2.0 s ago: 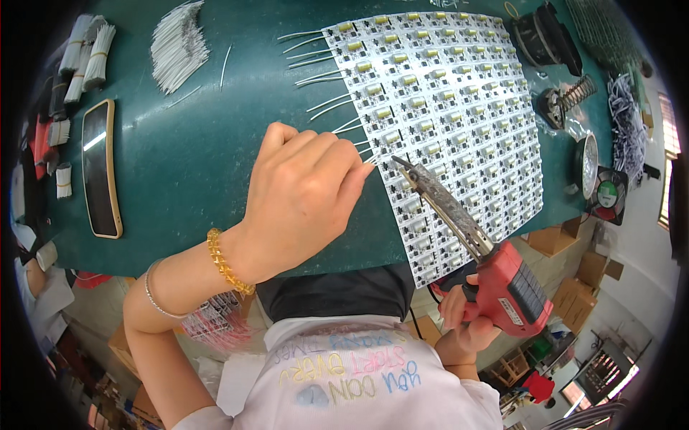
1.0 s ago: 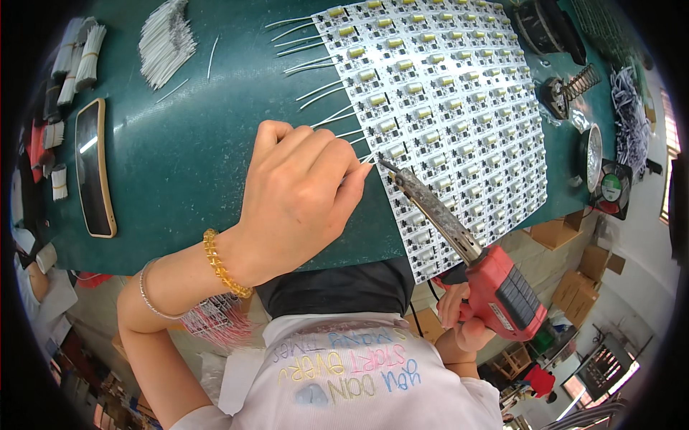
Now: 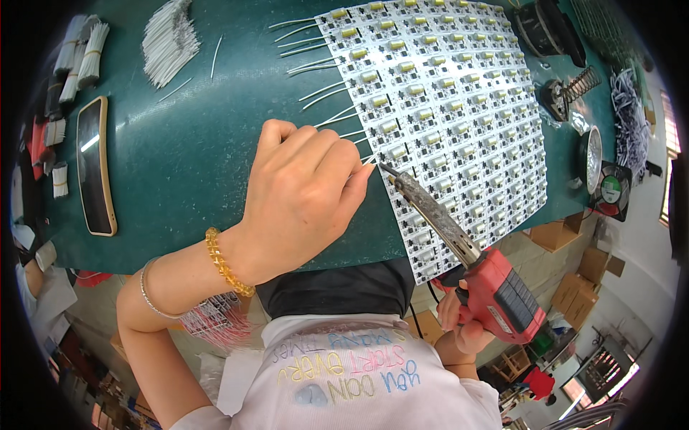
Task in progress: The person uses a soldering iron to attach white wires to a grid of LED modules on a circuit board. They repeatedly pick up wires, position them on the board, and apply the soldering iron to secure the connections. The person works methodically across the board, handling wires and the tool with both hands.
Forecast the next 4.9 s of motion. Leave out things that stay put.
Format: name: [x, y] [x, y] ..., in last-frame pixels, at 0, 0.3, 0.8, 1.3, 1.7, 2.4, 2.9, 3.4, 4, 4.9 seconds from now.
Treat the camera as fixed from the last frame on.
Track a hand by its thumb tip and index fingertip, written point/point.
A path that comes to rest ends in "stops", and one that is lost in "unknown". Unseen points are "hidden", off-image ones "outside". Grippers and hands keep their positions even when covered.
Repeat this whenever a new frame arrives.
red soldering gun: [483, 268] [492, 270] [502, 270] [489, 275] [496, 278] [493, 276] [494, 288] [487, 283] stops
small bunch of white wires: [367, 160] [366, 161] [370, 199] [374, 175] [375, 174] [374, 173] [377, 190] [377, 187] stops
left hand: [356, 165]/[346, 178] [355, 165]/[345, 178] [348, 204]/[342, 210] [364, 182]/[353, 196] [368, 181]/[356, 193] [369, 180]/[358, 192] [369, 202]/[362, 208] [368, 196]/[359, 208] stops
right hand: [480, 332]/[467, 272] [485, 330]/[469, 266] [485, 336]/[480, 279] [476, 349]/[466, 285] [485, 337]/[469, 286] [481, 343]/[476, 281] [487, 355]/[471, 286] [473, 342]/[462, 294] [469, 346]/[467, 286] [478, 347]/[469, 285]

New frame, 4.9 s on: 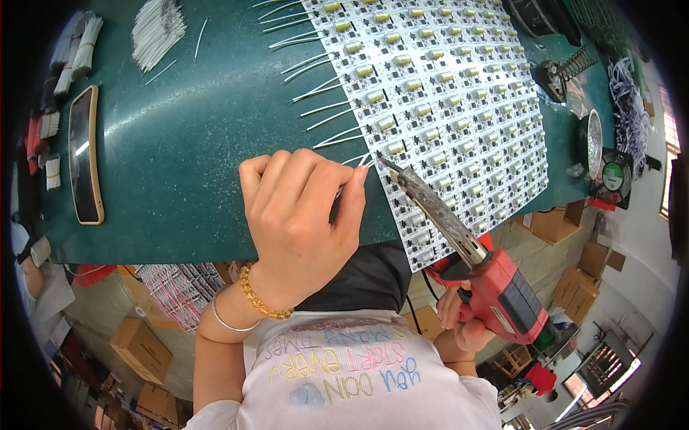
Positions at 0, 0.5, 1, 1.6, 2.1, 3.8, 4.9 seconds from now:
red soldering gun: [487, 268] [484, 269] [493, 272] [482, 280] [484, 281] [483, 277] [478, 285]
small bunch of white wires: [361, 163] [362, 163] [362, 162] [369, 179] [371, 180] [372, 179] [371, 187]
right hand: [479, 340]/[468, 273] [467, 327]/[462, 272] [482, 340]/[474, 274] [451, 318]/[456, 288] [473, 347]/[460, 287] [472, 341]/[463, 283] [450, 347]/[460, 287]

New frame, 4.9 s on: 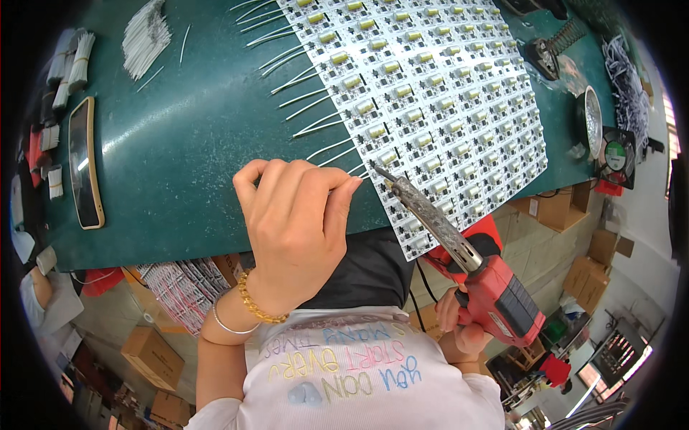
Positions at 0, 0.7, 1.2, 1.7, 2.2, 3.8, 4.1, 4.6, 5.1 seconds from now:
red soldering gun: [481, 274] [487, 276] [479, 272] [479, 272] [480, 274] [493, 283] [503, 277] [511, 243] [509, 258]
right hand: [454, 340]/[464, 278] [468, 331]/[461, 286] [449, 315]/[458, 287] [454, 312]/[457, 287] [472, 336]/[457, 297] [485, 349]/[475, 286] [495, 338]/[479, 273] [509, 317]/[492, 258] [502, 328]/[487, 266]

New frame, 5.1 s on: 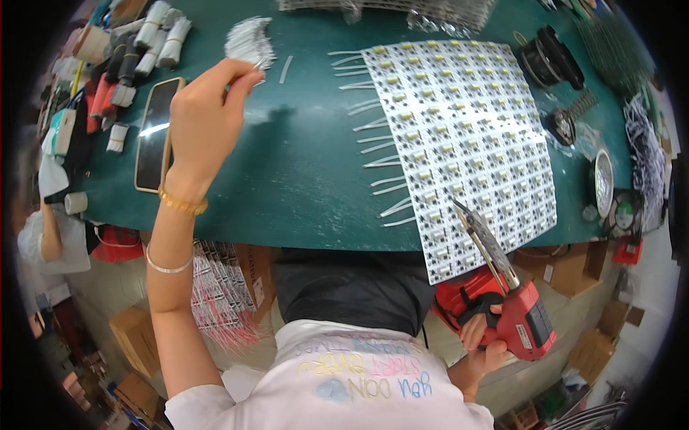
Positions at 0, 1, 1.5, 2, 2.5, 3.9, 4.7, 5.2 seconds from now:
red soldering gun: [515, 293] [490, 322] [493, 329] [494, 329] [497, 326] [496, 331] [497, 327] [502, 331]
small bunch of white wires: [254, 77] [405, 222] [406, 222] [404, 224] [402, 227] [411, 232] stops
left hand: [257, 74]/[253, 74] [397, 224]/[392, 228] [399, 226]/[393, 228] unknown
right hand: [503, 355]/[495, 302] [456, 373]/[469, 328] [453, 366]/[469, 334] [449, 372]/[473, 327] [478, 381]/[479, 331] [470, 383]/[482, 332] [472, 380]/[481, 327] [482, 384]/[482, 328]

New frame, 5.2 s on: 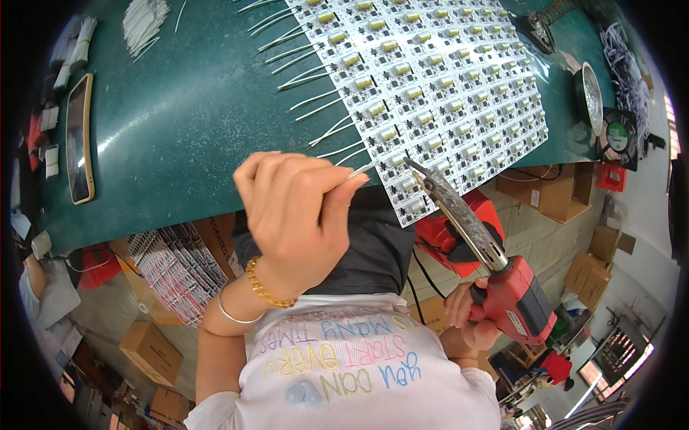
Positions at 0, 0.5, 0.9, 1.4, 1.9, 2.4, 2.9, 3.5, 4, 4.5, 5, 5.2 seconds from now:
red soldering gun: [503, 273] [485, 280] [480, 277] [483, 278] [478, 277] [588, 269] [592, 208] [504, 138] [515, 263] [483, 261] [488, 262] [483, 259]
white LED circuit board panel: [435, 64] [435, 64] [435, 64] [435, 64] [435, 64] [435, 64] [435, 64] [428, 36] [432, 55] stops
small bunch of white wires: [360, 171] [366, 173] [366, 172] [366, 172] [350, 171] [332, 171] [295, 158] [280, 132] [342, 155] [346, 159] stops
left hand: [355, 177]/[341, 180] [364, 183]/[352, 190] stops
right hand: [488, 340]/[478, 271] [450, 339]/[466, 283] [439, 311]/[442, 298] [468, 341]/[465, 276] [447, 333]/[462, 275] [543, 324]/[559, 263] [542, 214]/[558, 200] [439, 175]/[472, 157] [482, 330]/[490, 254] [463, 316]/[460, 275] [462, 326]/[470, 268] [454, 318]/[468, 266]

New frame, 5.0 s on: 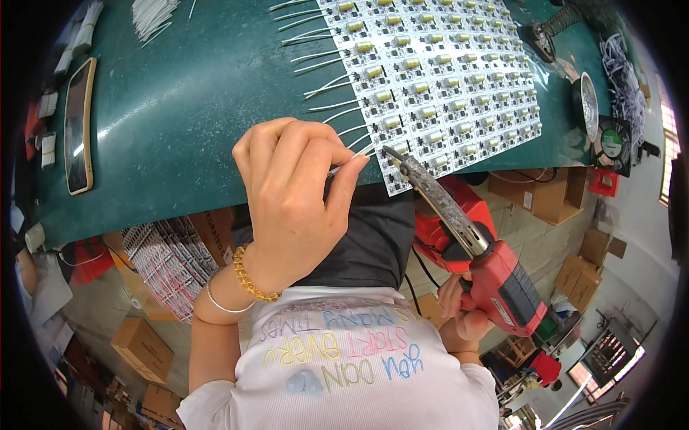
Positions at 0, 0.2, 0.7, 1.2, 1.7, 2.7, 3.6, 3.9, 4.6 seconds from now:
red soldering gun: [486, 258] [480, 255] [489, 258] [488, 268] [481, 264] [496, 274] [489, 275] stops
small bunch of white wires: [361, 154] [361, 154] [362, 154] [369, 162] [368, 161] [343, 202] [368, 177] [368, 176] hidden
right hand: [461, 320]/[467, 264] [452, 312]/[465, 262] [483, 326]/[468, 261] [479, 336]/[464, 270] [467, 333]/[454, 281] [490, 348]/[473, 277] [485, 342]/[469, 279] [482, 348]/[469, 280] [488, 345]/[472, 276]

